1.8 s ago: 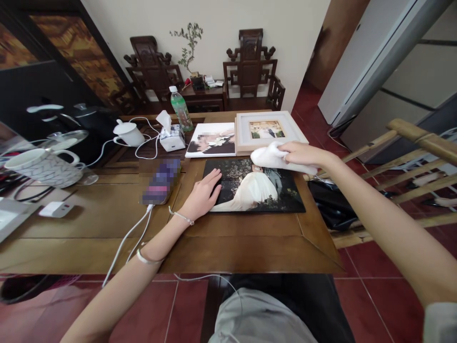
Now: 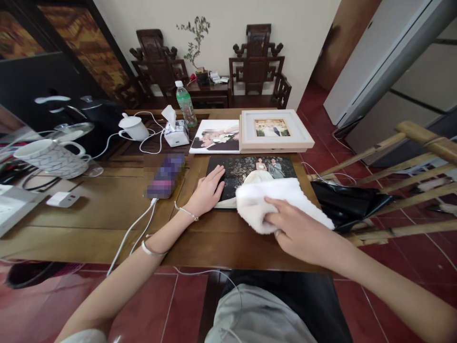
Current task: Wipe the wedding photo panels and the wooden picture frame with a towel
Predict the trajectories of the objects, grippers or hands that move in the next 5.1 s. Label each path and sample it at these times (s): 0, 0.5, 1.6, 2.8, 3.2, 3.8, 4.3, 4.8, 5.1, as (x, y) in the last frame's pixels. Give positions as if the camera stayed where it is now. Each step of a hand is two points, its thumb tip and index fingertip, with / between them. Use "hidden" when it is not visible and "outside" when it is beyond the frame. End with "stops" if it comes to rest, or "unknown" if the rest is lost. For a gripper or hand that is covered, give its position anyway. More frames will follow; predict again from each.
white towel: (275, 204) (258, 168) (266, 166) (225, 156) (276, 158) (307, 217) (280, 157) (289, 201) (279, 194)
right hand: (280, 227)/(259, 225) (257, 181)/(244, 181) (258, 183)/(243, 178) (221, 162)/(213, 162) (283, 166)/(271, 166) (319, 245)/(304, 247) (289, 160)/(280, 163) (297, 222)/(280, 223) (284, 211)/(268, 212)

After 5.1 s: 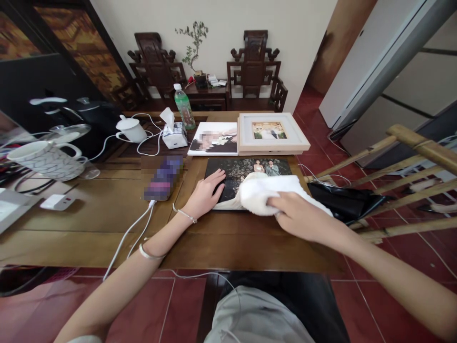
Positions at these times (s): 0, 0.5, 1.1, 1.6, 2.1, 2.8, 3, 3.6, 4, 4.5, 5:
white towel: (276, 195) (258, 159) (266, 196) (256, 163) (262, 205) (236, 193) (257, 202) (232, 159) (274, 166) (293, 205) (281, 163)
left hand: (224, 185)/(229, 176) (224, 185)/(229, 176) (224, 184)/(228, 173) (222, 184)/(225, 173) (222, 184)/(226, 174) (207, 168)/(212, 158) (219, 176)/(223, 165) (224, 184)/(230, 176) stops
right hand: (281, 212)/(266, 213) (262, 167)/(251, 169) (265, 214)/(250, 214) (248, 176)/(238, 176) (264, 225)/(248, 225) (234, 220)/(221, 221) (264, 227)/(247, 227) (226, 167)/(214, 166) (278, 180)/(263, 180) (300, 236)/(287, 240) (275, 177)/(263, 174)

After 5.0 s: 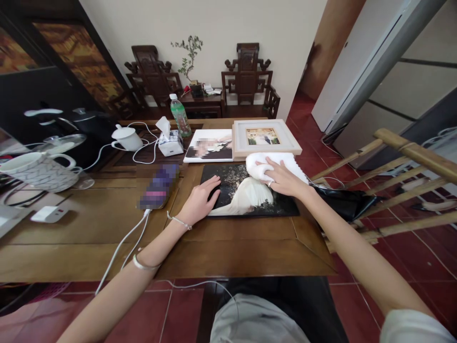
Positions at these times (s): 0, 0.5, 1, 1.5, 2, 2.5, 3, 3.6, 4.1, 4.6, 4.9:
white towel: (274, 168) (282, 192) (275, 174) (282, 186) (281, 180) (270, 178) (265, 180) (255, 181) (254, 181) (283, 192) (267, 176)
right hand: (269, 181)/(258, 179) (291, 216)/(276, 220) (281, 194)/(265, 195) (288, 209)/(272, 207) (283, 198)/(269, 195) (273, 196)/(258, 192) (263, 199)/(248, 195) (254, 199)/(240, 196) (252, 200)/(237, 197) (286, 215)/(272, 213) (259, 192)/(245, 186)

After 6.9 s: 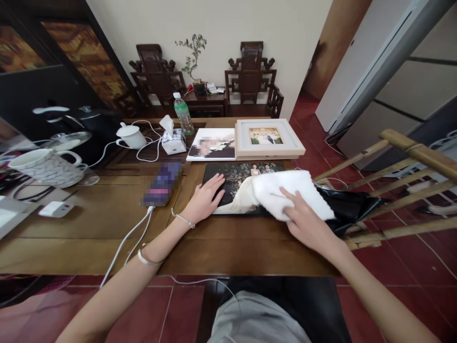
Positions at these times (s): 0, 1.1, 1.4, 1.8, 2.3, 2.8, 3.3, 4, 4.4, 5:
white towel: (288, 194) (285, 200) (285, 201) (270, 161) (285, 201) (258, 170) (266, 196) (253, 166) (267, 218) (246, 177)
left hand: (222, 192)/(227, 180) (223, 192)/(227, 180) (222, 192)/(226, 180) (222, 192)/(226, 180) (223, 192)/(226, 180) (222, 191)/(227, 180) (223, 191)/(227, 180) (223, 191)/(228, 180) (223, 191)/(228, 180) (211, 177)/(218, 167)
right hand: (293, 219)/(280, 221) (292, 223)/(277, 221) (298, 219)/(285, 222) (275, 162)/(268, 161) (294, 215)/(286, 221) (261, 177)/(255, 180) (269, 216)/(254, 217) (247, 178)/(236, 176) (265, 240)/(249, 241) (239, 198)/(225, 193)

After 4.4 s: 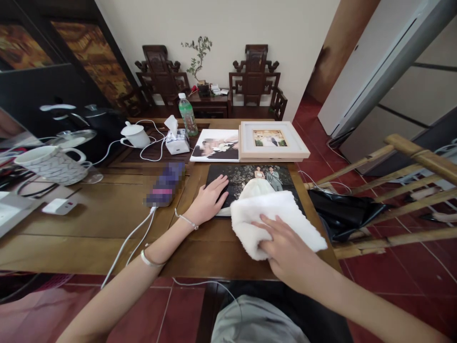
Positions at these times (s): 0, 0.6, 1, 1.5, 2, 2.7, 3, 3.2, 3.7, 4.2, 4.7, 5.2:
white towel: (271, 222) (250, 179) (252, 212) (275, 182) (240, 169) (294, 218) (282, 180) (280, 169) (284, 215) (255, 173) (267, 219) (243, 183)
left hand: (227, 193)/(232, 182) (216, 179)/(222, 169) (218, 180)/(223, 171) (226, 192)/(231, 182) (225, 192)/(230, 187) (226, 193)/(231, 183) (226, 193)/(231, 183) (226, 192)/(231, 183) (226, 193)/(231, 183) (225, 192)/(231, 183) (226, 193)/(231, 183) (216, 181)/(219, 166)
right hand: (270, 244)/(252, 244) (242, 200)/(229, 195) (255, 239)/(244, 245) (267, 201)/(253, 194) (236, 182)/(224, 179) (301, 253)/(287, 257) (285, 199)/(270, 196) (278, 184)/(266, 180) (288, 243)/(271, 244) (248, 189)/(233, 183) (265, 247)/(251, 249) (231, 204)/(221, 201)

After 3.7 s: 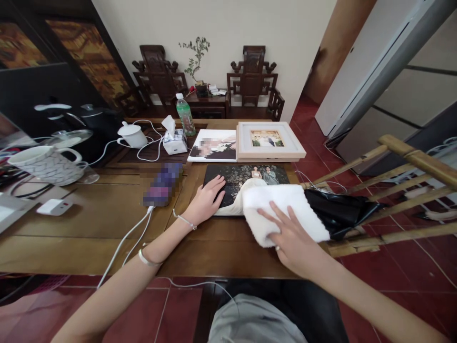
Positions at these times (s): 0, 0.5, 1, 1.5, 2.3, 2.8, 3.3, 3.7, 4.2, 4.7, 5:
white towel: (281, 213) (252, 173) (264, 218) (240, 183) (232, 168) (284, 175) (288, 207) (274, 170) (268, 212) (254, 169) (254, 199)
left hand: (223, 192)/(228, 183) (223, 192)/(228, 182) (223, 192)/(228, 183) (213, 181)/(216, 166) (221, 191)/(226, 182) (220, 189)/(223, 177) stops
right hand: (284, 241)/(267, 243) (245, 189)/(231, 183) (262, 245)/(248, 248) (228, 203)/(219, 200) (226, 181)/(213, 175) (281, 191)/(268, 186) (294, 237)/(282, 240) (274, 187)/(262, 181) (268, 240)/(255, 244) (246, 188)/(234, 182) (243, 223)/(234, 223)

